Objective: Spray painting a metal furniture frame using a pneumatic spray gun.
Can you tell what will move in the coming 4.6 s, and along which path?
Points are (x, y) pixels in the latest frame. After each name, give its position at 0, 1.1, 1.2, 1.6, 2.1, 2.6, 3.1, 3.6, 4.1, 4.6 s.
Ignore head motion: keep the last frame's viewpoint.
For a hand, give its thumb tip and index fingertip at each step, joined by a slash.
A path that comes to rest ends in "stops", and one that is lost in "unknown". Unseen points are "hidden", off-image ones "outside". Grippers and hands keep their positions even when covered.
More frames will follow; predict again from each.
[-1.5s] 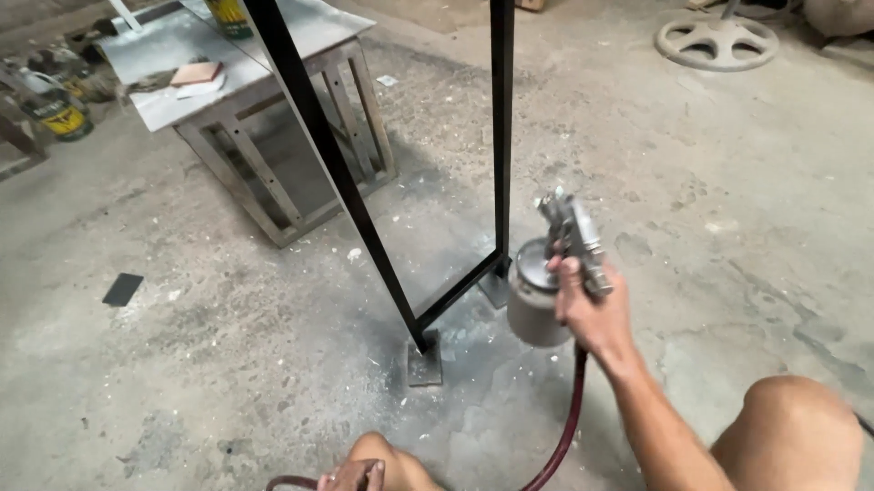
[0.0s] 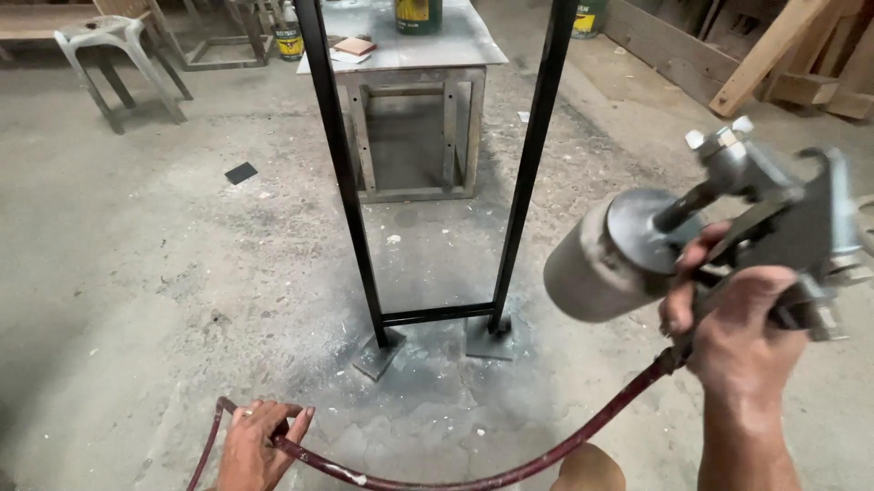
metal spray gun with paint cup: (690, 232) (533, 424) (524, 433) (525, 443) (531, 442) (490, 429) (443, 437) (439, 389) (448, 342) (431, 376)
dark red air hose: (478, 484) outside outside outside outside outside outside outside outside outside
left hand: (311, 417)/(303, 421) (313, 435)/(302, 444) (320, 439)/(308, 445) (319, 440)/(307, 446) (318, 442)/(307, 446) (301, 446)/(288, 455) (273, 467)/(261, 480) (261, 464)/(254, 477) (238, 445)/(243, 455) (246, 446)/(249, 460)
right hand: (778, 272)/(706, 233) (547, 395)/(534, 414) (536, 398)/(528, 420) (537, 408)/(523, 429) (549, 403)/(530, 421) (502, 400)/(493, 423) (451, 395)/(438, 425) (448, 388)/(442, 422) (478, 367)/(453, 357) (448, 363)/(443, 389)

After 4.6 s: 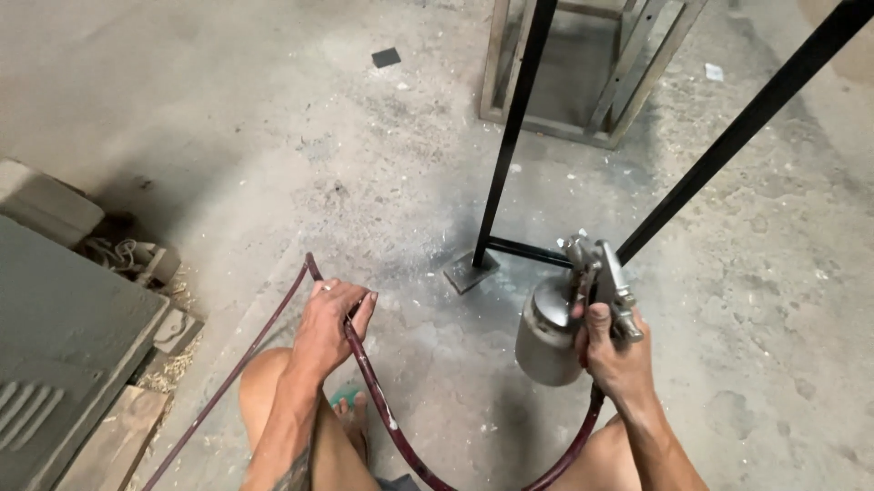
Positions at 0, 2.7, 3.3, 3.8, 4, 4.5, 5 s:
metal spray gun with paint cup: (567, 303) hidden hidden outside outside outside outside
dark red air hose: (410, 457) hidden outside outside outside outside outside
left hand: (374, 297)/(372, 310) (265, 211)/(252, 204) (171, 207)/(180, 191) (135, 168)/(184, 151) (181, 97)/(211, 87) outside (294, 0)/outside

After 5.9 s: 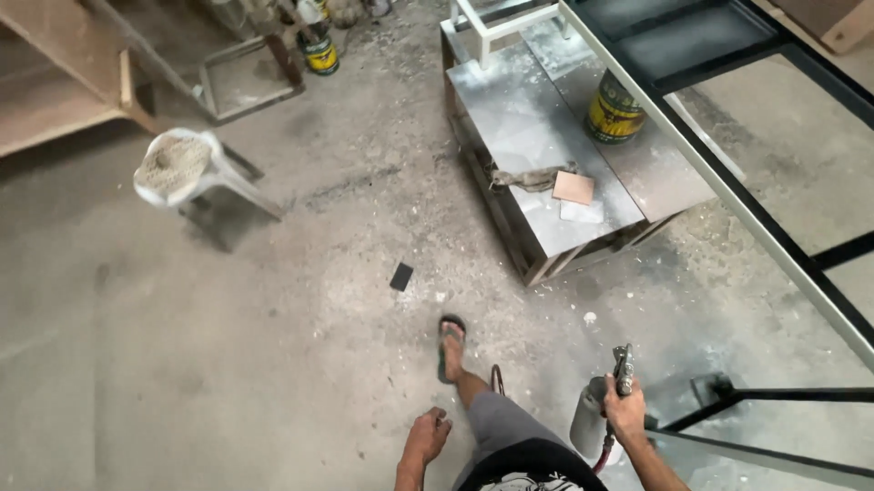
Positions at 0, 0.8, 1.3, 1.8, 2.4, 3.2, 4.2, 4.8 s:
metal spray gun with paint cup: (605, 398) (534, 172) (499, 43) outside outside outside outside outside
dark red air hose: (601, 460) (498, 232) (422, 84) (474, 99) (505, 87) (498, 50) (496, 30) outside
left hand: (452, 421)/(447, 416) (397, 221)/(401, 224) (374, 142)/(380, 147) (452, 156)/(464, 172) (474, 154)/(486, 175) (466, 120)/(478, 149) (434, 79)/(443, 114) (414, 122)/(418, 130)
right hand: (610, 376)/(616, 385) (532, 165)/(540, 182) (508, 24)/(517, 52) outside/(564, 2) outside outside outside outside

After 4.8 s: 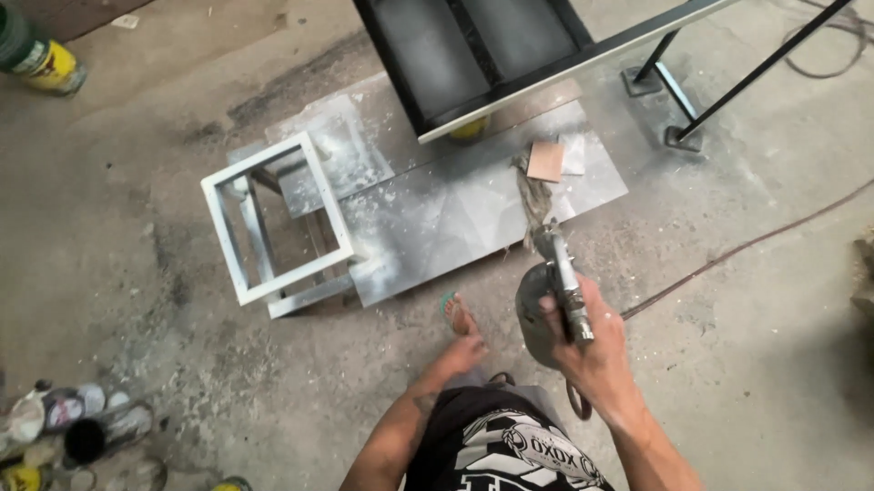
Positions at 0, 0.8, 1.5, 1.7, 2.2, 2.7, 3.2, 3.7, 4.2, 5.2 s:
metal spray gun with paint cup: (553, 289) (539, 316) (656, 229) (649, 233) (582, 253) (755, 168) outside (810, 143) outside outside
dark red air hose: (579, 409) (592, 430) (619, 343) (617, 341) (643, 248) (753, 268) outside outside outside outside
left hand: (491, 352)/(492, 347) (435, 423)/(442, 420) (438, 329)/(436, 329) (430, 332)/(426, 331) (451, 320)/(449, 324) (510, 289)/(501, 292) (576, 277)/(567, 279) (584, 277)/(577, 283) (594, 239)/(586, 244) (682, 229)/(676, 235)
right hand: (548, 309)/(556, 281) (533, 325)/(536, 313) (653, 212)/(659, 230) (644, 225)/(656, 244) (591, 282)/(583, 271) (753, 167)/(752, 186) outside (837, 155)/(824, 160) outside outside

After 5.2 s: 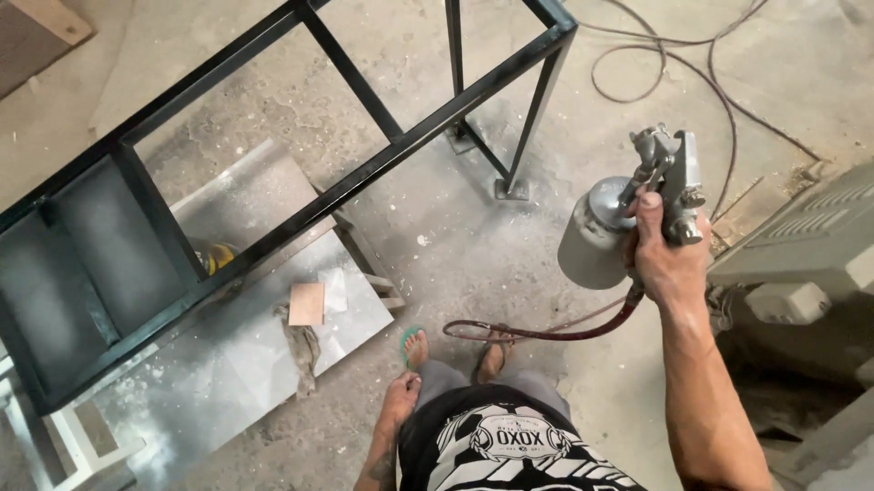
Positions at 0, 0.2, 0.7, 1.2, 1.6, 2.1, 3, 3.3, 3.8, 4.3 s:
metal spray gun with paint cup: (625, 211) (622, 231) (621, 244) (596, 250) (426, 352) (227, 483) (389, 385) (511, 300) (529, 288) (483, 294)
dark red air hose: (553, 336) (569, 349) (596, 362) (565, 369) (450, 456) outside outside (473, 406) (487, 391) (429, 389)
left hand: (420, 375)/(423, 374) (421, 380)/(424, 384) (434, 379)/(436, 381) (434, 386)/(435, 388) (401, 431)/(406, 428) outside outside/(365, 489) (412, 432)/(415, 427) (551, 355)/(558, 358) (498, 360)/(506, 354)
right hand: (645, 194)/(629, 211) (633, 225)/(628, 205) (640, 248)/(622, 245) (612, 240)/(604, 254) (422, 362)/(432, 355) outside/(234, 463) (383, 400)/(390, 382) (510, 304)/(513, 294) (531, 285)/(530, 279) (483, 298)/(484, 297)

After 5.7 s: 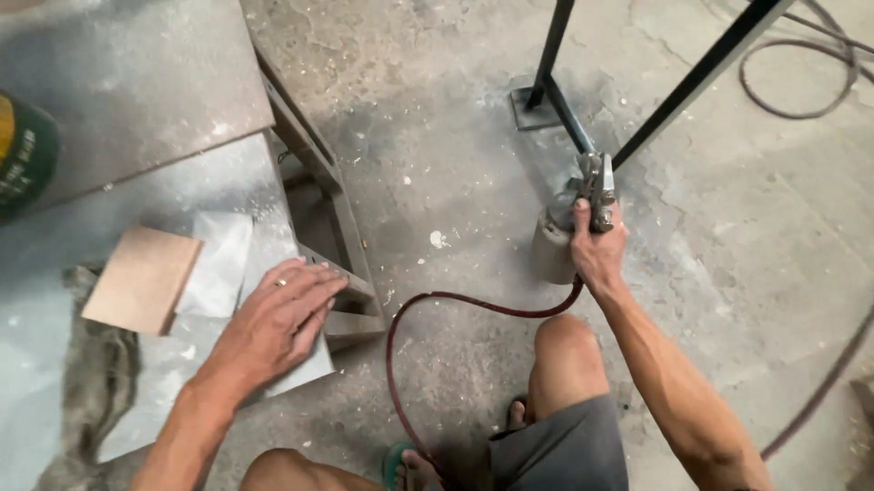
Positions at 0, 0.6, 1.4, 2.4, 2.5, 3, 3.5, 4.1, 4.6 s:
metal spray gun with paint cup: (574, 211) (543, 188) (551, 162) (564, 97) (574, 74) (573, 67) (563, 79) outside outside
dark red air hose: (457, 297) (457, 289) (457, 287) (478, 277) (484, 273) (482, 265) (484, 281) (521, 245) (509, 236)
right hand: (586, 196)/(592, 204) (536, 176)/(542, 178) (546, 154)/(550, 157) (551, 90)/(562, 95) (555, 69)/(570, 71) (549, 61)/(565, 57) (544, 76)/(560, 74) outside outside

